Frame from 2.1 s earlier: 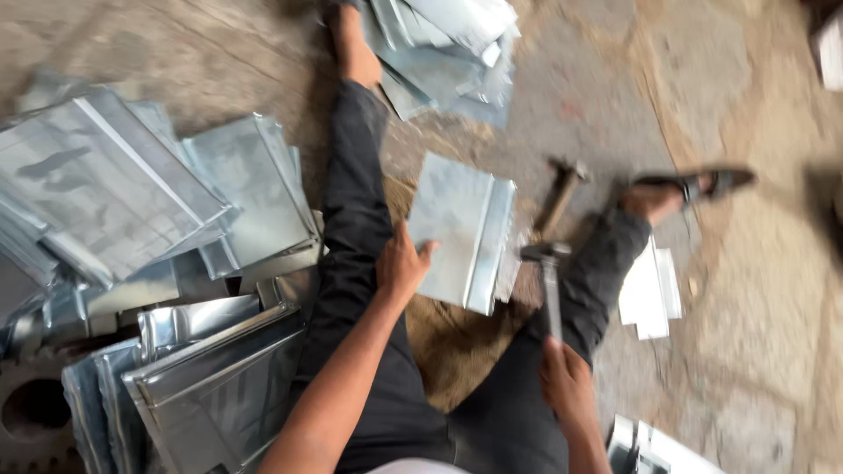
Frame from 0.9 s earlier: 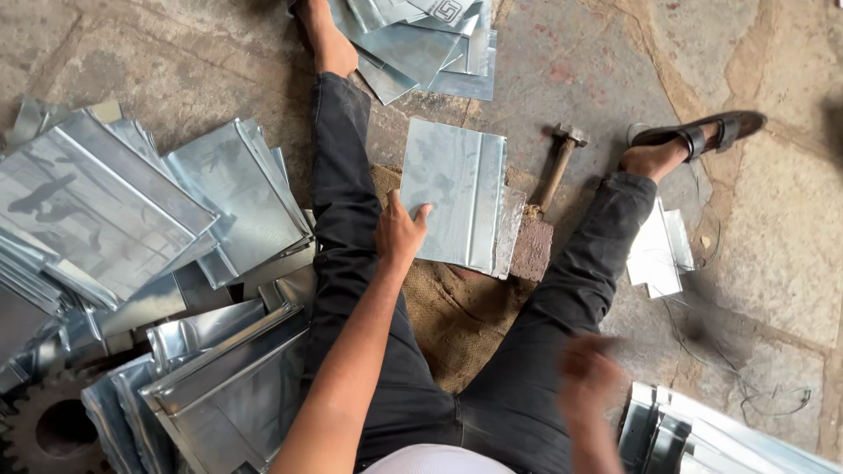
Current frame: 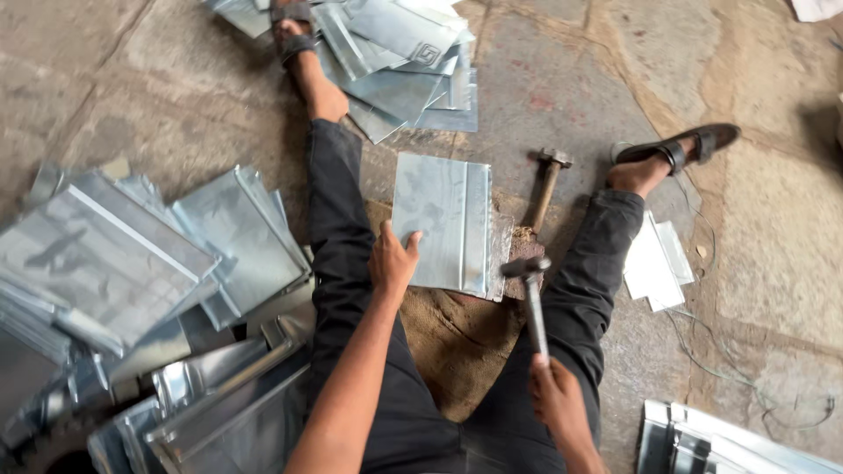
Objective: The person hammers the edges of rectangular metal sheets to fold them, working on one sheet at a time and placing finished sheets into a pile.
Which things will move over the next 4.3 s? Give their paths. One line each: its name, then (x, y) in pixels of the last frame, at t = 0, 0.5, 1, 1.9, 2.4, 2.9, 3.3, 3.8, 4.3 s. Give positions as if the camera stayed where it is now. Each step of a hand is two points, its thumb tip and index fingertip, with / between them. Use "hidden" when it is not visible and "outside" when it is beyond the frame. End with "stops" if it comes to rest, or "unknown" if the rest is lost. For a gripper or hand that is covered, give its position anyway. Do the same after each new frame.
rectangular metal sheet with a seam: (443, 222) (432, 216) (432, 217) (431, 243) (428, 231) (430, 235) (430, 248) (433, 267) (431, 263)
ball-peen hammer with a metal handle: (535, 316) (559, 346) (549, 332) (509, 308) (562, 330) (526, 284) (534, 267) (526, 255) (541, 239)
left hand: (418, 224)/(387, 212) (412, 230)/(381, 220) (410, 229)/(377, 220) (406, 253)/(374, 244) (418, 251)/(372, 234) (415, 257)/(371, 237) (414, 269)/(370, 246) (413, 281)/(371, 255) (412, 285)/(370, 259)
right hand: (537, 352)/(531, 367) (535, 373)/(536, 388) (549, 369)/(534, 388) (513, 340)/(507, 363) (552, 337)/(536, 341) (526, 300)/(524, 302) (533, 283)/(528, 282) (522, 268)/(521, 279) (535, 260)/(528, 270)

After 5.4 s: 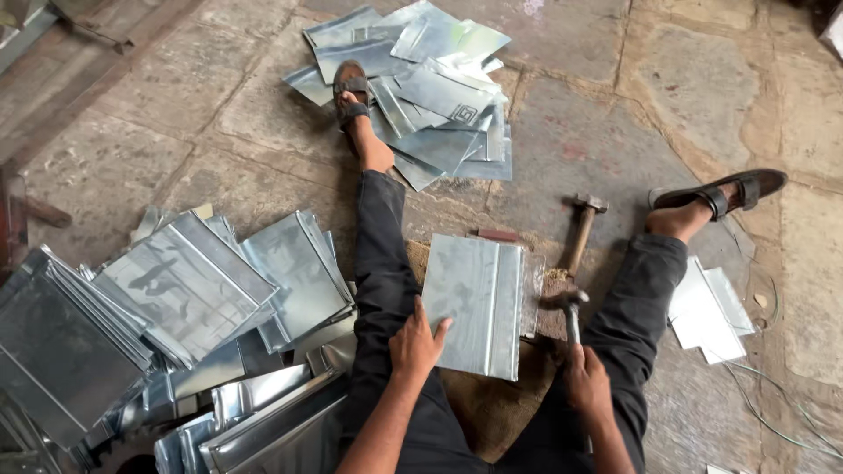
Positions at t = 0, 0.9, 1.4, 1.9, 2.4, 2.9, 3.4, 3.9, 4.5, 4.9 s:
rectangular metal sheet with a seam: (472, 305) (489, 269) (484, 292) (473, 283) (477, 264) (481, 256) (480, 249) stops
ball-peen hammer with a metal handle: (574, 336) (584, 365) (581, 365) (585, 363) (583, 358) (692, 368) (553, 342) (720, 363) (621, 336) (584, 337)
left hand: (448, 319)/(414, 296) (473, 284)/(467, 286) (430, 288)/(450, 277) (506, 283)/(480, 255) (510, 261)/(508, 232) (508, 252)/(504, 226) (510, 245)/(507, 220) (509, 250)/(512, 227) (505, 251)/(509, 226) (511, 246)/(502, 217)
right hand: (579, 343)/(570, 354) (594, 352)/(570, 365) (591, 351)/(567, 364) (595, 351)/(573, 352) (586, 351)/(574, 357) (671, 387)/(649, 367) (550, 347)/(547, 366) (681, 371)/(658, 348) (614, 353)/(604, 331) (589, 368)/(584, 348)

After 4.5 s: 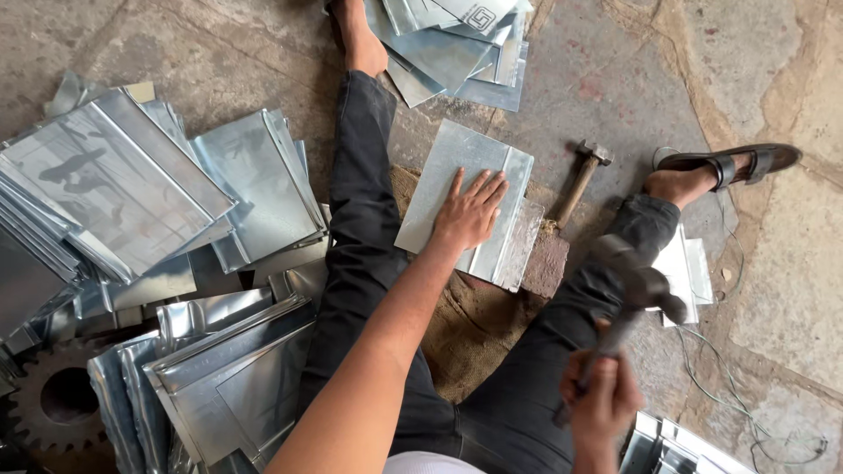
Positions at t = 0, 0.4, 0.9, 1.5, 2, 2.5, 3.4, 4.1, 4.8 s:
rectangular metal sheet with a seam: (465, 199) (469, 198) (469, 198) (467, 199) (467, 197) (466, 204) (469, 215) (470, 219) (471, 223)
ball-peen hammer with a metal handle: (613, 340) (563, 324) (657, 340) (580, 310) (536, 275) (551, 284) (557, 309) (565, 284) (563, 265)
left hand: (495, 208)/(506, 180) (504, 204)/(501, 168) (500, 195)/(503, 167) (498, 196)/(502, 169) (500, 193)/(503, 166) (499, 204)/(502, 177) (490, 243)/(497, 211) (484, 253)/(493, 221) (484, 251)/(494, 224)
right hand: (600, 357)/(593, 329) (561, 358)/(559, 333) (642, 356)/(633, 334) (571, 323)/(569, 302) (550, 294)/(554, 278) (549, 304)/(549, 294) (550, 332)/(564, 318) (553, 309)/(568, 283) (559, 290)/(566, 265)

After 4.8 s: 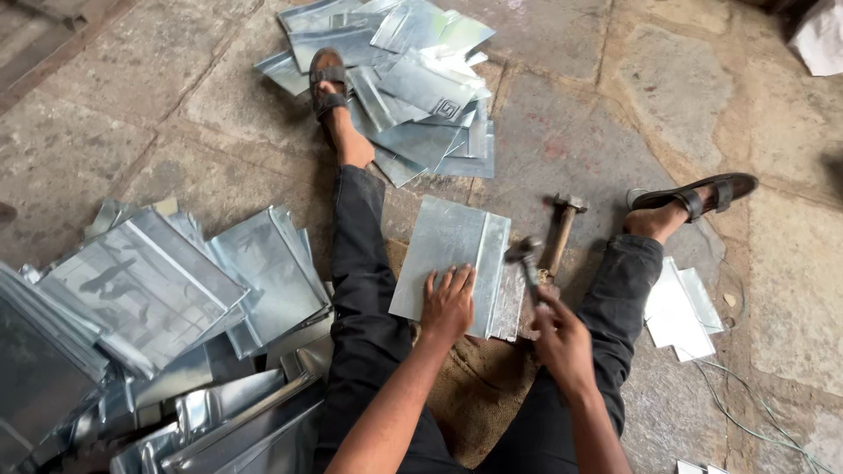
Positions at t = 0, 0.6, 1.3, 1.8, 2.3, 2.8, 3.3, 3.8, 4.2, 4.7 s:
rectangular metal sheet with a seam: (450, 266) (450, 285) (446, 283) (445, 285) (446, 281) (449, 286) (466, 249) (469, 237) stops
ball-peen hammer with a metal handle: (535, 287) (594, 281) (539, 275) (533, 302) (518, 315) (554, 346) (562, 360) (548, 348) (526, 340) (710, 412)
left hand: (466, 289)/(471, 264) (477, 309)/(479, 283) (476, 301)/(476, 274) (474, 298)/(466, 270) (461, 305)/(469, 275) (442, 302)/(398, 263) (464, 254)/(410, 239) (464, 247)/(417, 236) stops
right hand: (536, 310)/(538, 287) (576, 311)/(592, 292) (538, 311)/(542, 291) (537, 323)/(540, 304) (529, 343)/(534, 325) (556, 357)/(558, 344) (564, 359)/(555, 352) (541, 364)/(536, 385) (519, 358)/(517, 379) (685, 400)/(651, 379)

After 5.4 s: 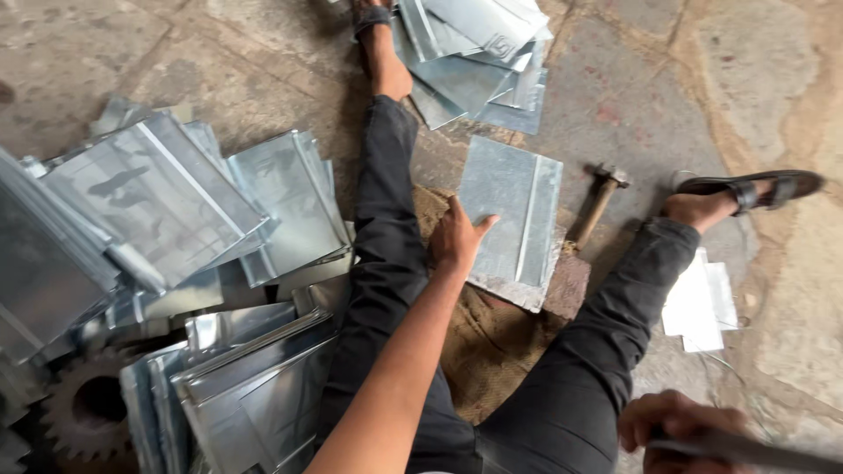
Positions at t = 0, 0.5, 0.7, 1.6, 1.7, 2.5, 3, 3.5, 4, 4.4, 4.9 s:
ball-peen hammer with a metal handle: (751, 454) (596, 317) (808, 449) (738, 394) (550, 297) (577, 311) (607, 309) (773, 367) (767, 304) (576, 324) (716, 378)
right hand: (692, 465)/(660, 432) (588, 366)/(575, 383) (723, 421)/(700, 404) (646, 371)/(628, 346) (549, 340)/(548, 357) (576, 345)/(563, 359) (578, 340)/(562, 342) (700, 385)/(656, 365) (725, 363)/(682, 369) (562, 357)/(549, 357) (644, 395)/(612, 374)

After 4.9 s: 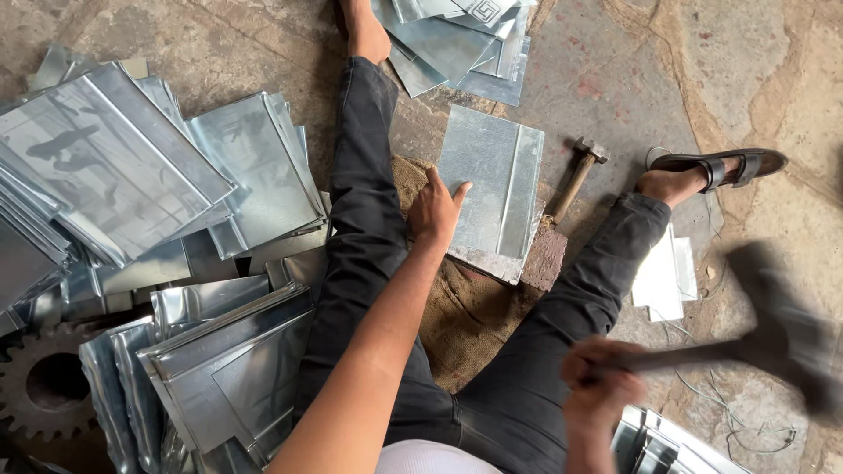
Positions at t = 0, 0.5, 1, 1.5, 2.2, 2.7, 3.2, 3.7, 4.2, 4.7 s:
rectangular metal sheet with a seam: (487, 183) (489, 180) (489, 178) (488, 187) (482, 184) (476, 211) (449, 232) (465, 222) (461, 196) (459, 192)
ball-peen hammer with a metal handle: (692, 354) (720, 347) (549, 285) (532, 302) (524, 309) (562, 327) (553, 336) (557, 323) (547, 311) (716, 441)
left hand: (467, 184)/(427, 173) (468, 182)/(430, 173) (469, 177)/(429, 164) (467, 183)/(429, 171) (461, 185)/(427, 178) (455, 206)/(421, 186) (441, 202)/(439, 174) (487, 229)/(488, 199) (485, 202)/(490, 173) (482, 196)/(486, 168)
right hand: (622, 371)/(591, 351) (663, 405)/(615, 363) (548, 315)/(530, 330) (533, 327)/(519, 348) (531, 335)/(514, 355) (551, 339)/(536, 356) (548, 348)/(531, 364) (549, 335)/(537, 355) (540, 329)/(529, 349) (700, 420)/(668, 399)

